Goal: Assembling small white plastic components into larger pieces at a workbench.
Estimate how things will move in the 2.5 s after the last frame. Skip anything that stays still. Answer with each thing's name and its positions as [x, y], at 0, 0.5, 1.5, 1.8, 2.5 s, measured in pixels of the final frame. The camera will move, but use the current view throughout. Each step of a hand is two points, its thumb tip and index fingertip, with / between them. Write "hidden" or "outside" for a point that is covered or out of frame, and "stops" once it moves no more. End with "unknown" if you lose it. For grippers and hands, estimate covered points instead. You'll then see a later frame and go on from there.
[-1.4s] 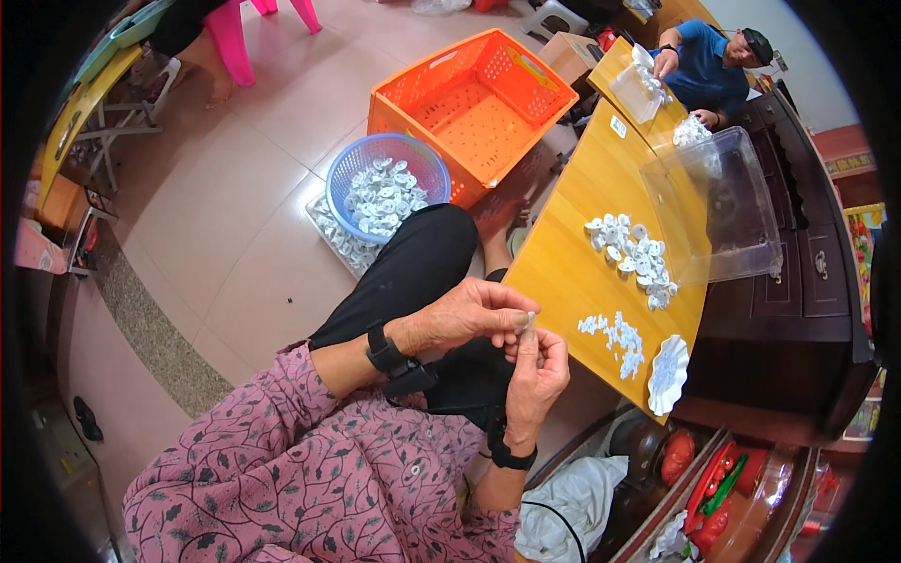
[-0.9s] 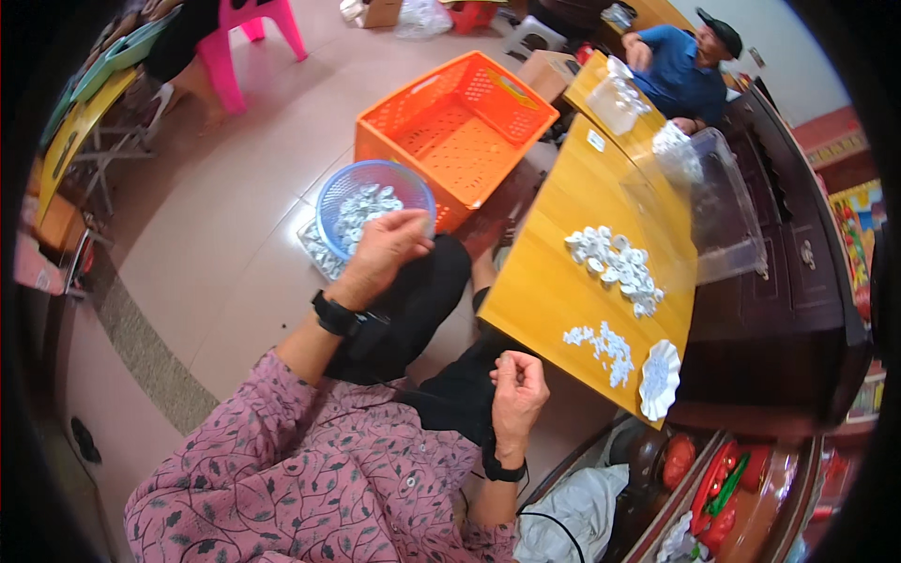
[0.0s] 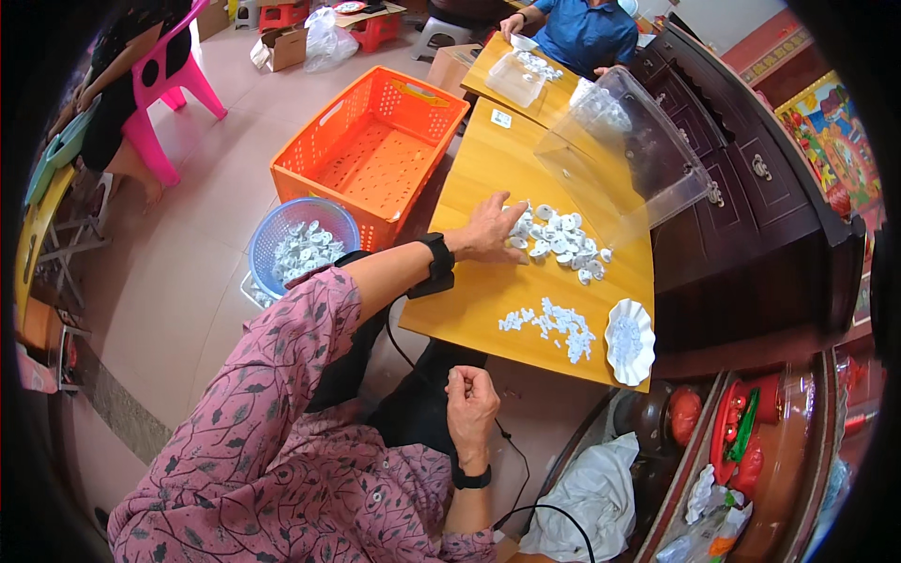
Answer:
bunch of round white plastic parts: [524, 232] [524, 237] [475, 282] [483, 280] [483, 280]
left hand: [523, 261]/[526, 204] [521, 258]/[531, 232] [479, 269]/[489, 250] [460, 305]/[470, 286] [468, 316]/[477, 293]
right hand: [455, 373]/[457, 375] [481, 366]/[483, 368] [487, 331]/[492, 334] stops

